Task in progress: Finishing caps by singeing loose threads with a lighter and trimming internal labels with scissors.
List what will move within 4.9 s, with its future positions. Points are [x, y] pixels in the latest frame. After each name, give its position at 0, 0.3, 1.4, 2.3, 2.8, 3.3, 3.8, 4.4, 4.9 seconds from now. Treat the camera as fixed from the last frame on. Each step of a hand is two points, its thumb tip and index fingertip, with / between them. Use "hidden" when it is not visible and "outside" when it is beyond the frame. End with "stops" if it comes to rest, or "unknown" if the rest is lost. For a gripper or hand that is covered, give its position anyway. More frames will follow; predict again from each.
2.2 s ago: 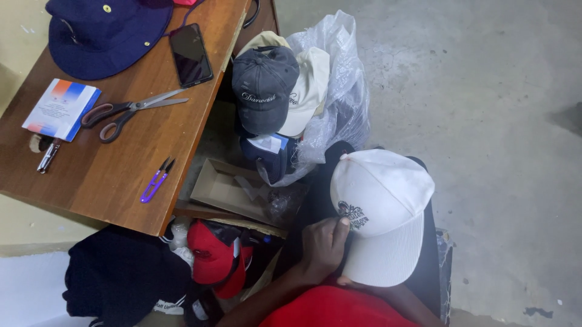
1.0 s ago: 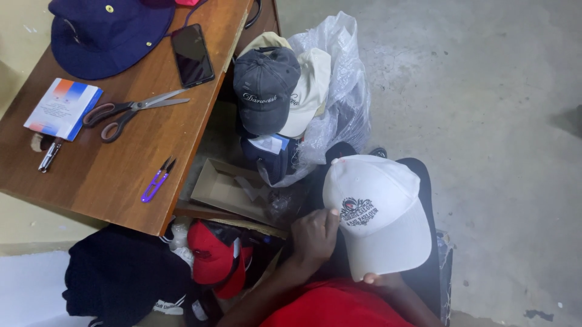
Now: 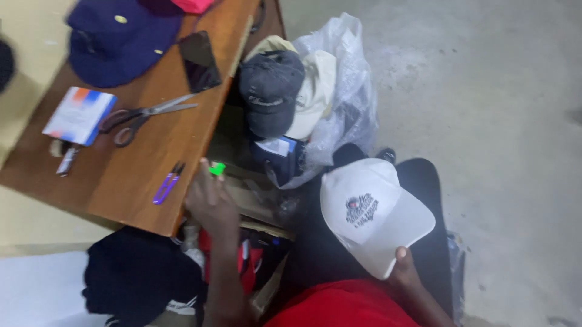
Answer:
white cap with black logo: [373, 213] [357, 218] [360, 215] [362, 214] stops
green lighter: [216, 170] [161, 176] [165, 183] stops
purple thread snips: [168, 183] [168, 183] [333, 239] hidden hidden hidden hidden hidden hidden
left hand: [219, 176]/[204, 162] [163, 181]/[153, 169] [334, 242]/[339, 224] [341, 241]/[347, 221] [344, 238]/[349, 218] [342, 239]/[349, 220] stops
right hand: [400, 248]/[378, 223] [386, 225]/[369, 217] [386, 227]/[362, 216] [384, 231]/[361, 216] [390, 229]/[362, 216] [391, 228]/[361, 213] [384, 216]/[361, 210] stops

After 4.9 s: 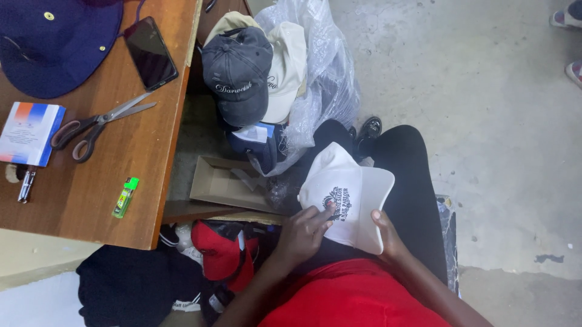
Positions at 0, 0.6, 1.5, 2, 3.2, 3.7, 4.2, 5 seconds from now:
white cap with black logo: [346, 199] [346, 200] [346, 198] [346, 197] [356, 186] [349, 190] [347, 184] [273, 203]
purple thread snips: hidden hidden hidden hidden [256, 188] [278, 190] [248, 188] [208, 200]
left hand: [329, 221]/[334, 208] [327, 219]/[333, 204] [325, 223]/[332, 209] [323, 218]/[332, 207] [276, 182]/[274, 169] [288, 180]/[293, 174] [251, 176]/[257, 178] [226, 187]/[241, 186]
right hand: [365, 198]/[342, 197] [368, 197]/[344, 196] [371, 193]/[340, 201] [373, 189]/[339, 198] [350, 252]/[354, 228] [384, 244]/[364, 225] [417, 190]/[397, 191] [335, 228]/[328, 213]

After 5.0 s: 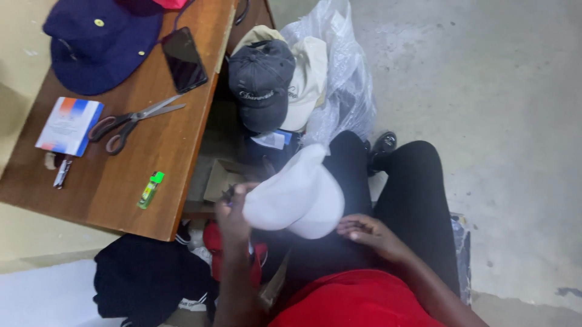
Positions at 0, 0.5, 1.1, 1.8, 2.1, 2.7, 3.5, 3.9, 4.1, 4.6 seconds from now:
white cap with black logo: [296, 195] [257, 262] [273, 249] stops
purple thread snips: [227, 196] hidden hidden hidden [317, 188] hidden hidden [346, 219] [342, 219] [333, 219]
dark grey cap with white lettering: [261, 85] [261, 85] [262, 78] [319, 122] [369, 188] [367, 191] [369, 192] stops
left hand: [245, 185]/[259, 185] [252, 225]/[253, 230] [264, 98]/[233, 82] [292, 119]/[288, 138] [334, 183]/[332, 192] [329, 196]/[324, 175] [352, 226]/[342, 209] [355, 222]/[344, 207] [352, 220]/[347, 206] [346, 217]/[337, 205]
right hand: [347, 234]/[340, 219] [358, 215]/[352, 213] [357, 214]/[352, 213] [376, 219]/[361, 196] [391, 244]/[379, 207] [394, 200]/[377, 196] [403, 196]/[379, 187] [403, 198]/[379, 188] stops

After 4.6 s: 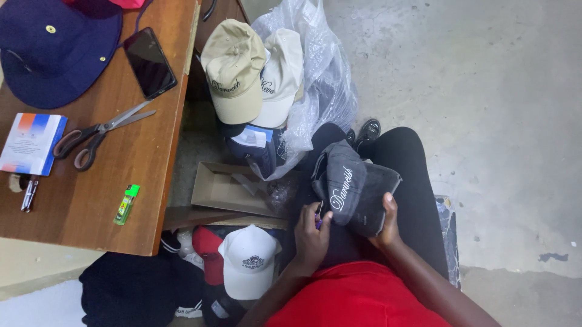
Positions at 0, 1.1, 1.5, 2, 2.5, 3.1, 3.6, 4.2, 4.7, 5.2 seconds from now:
left hand: [331, 215]/[320, 203] [330, 207]/[332, 205] [342, 233]/[353, 229] [328, 220]/[321, 197] [333, 218]/[328, 200] [332, 219]/[327, 201] [328, 220]/[322, 204] [330, 219]/[325, 202] [328, 218]/[326, 201] [326, 216]/[325, 201]
right hand: [389, 193]/[364, 183] [374, 191]/[352, 187] [378, 199]/[357, 196] [388, 195]/[365, 181] [387, 194]/[363, 183] [385, 198]/[362, 185] [384, 198]/[362, 184] [385, 197]/[362, 186] [386, 196]/[363, 184] [373, 204]/[357, 196]

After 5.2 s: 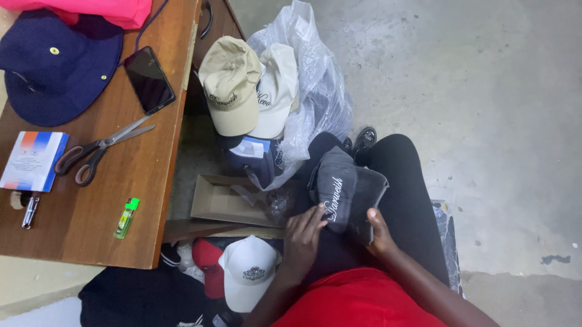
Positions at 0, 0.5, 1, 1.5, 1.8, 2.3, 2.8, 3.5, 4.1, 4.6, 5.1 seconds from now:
left hand: [324, 221]/[323, 207] [318, 222]/[323, 208] [317, 222]/[324, 209] [320, 222]/[327, 209] [318, 221]/[325, 211] [328, 224]/[334, 213] [322, 219]/[329, 211] stops
right hand: [371, 209]/[355, 202] [369, 207]/[355, 202] [368, 203]/[345, 203] [363, 198]/[339, 202] [368, 199]/[343, 200] [363, 195]/[339, 199] [370, 201]/[345, 202] [369, 212]/[359, 198] [373, 207]/[354, 201] [374, 207]/[353, 201] [375, 205]/[349, 200]

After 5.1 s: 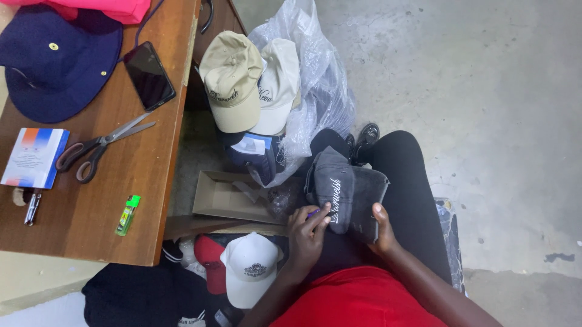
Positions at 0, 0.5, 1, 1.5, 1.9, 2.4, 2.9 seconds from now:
purple thread snips: [313, 213] [312, 211] [313, 211] [312, 208] [311, 209] [314, 244] hidden
left hand: [328, 218]/[330, 204] [328, 217]/[328, 202] [326, 215]/[329, 203] [320, 214]/[328, 208] [319, 212]/[328, 210] [327, 250]/[340, 249] [318, 208]/[314, 185]
right hand: [376, 202]/[350, 197] [377, 196]/[348, 197] [378, 199]/[352, 198] [371, 204]/[351, 196] [369, 213]/[350, 195] [363, 243]/[342, 210] [364, 237]/[347, 204]

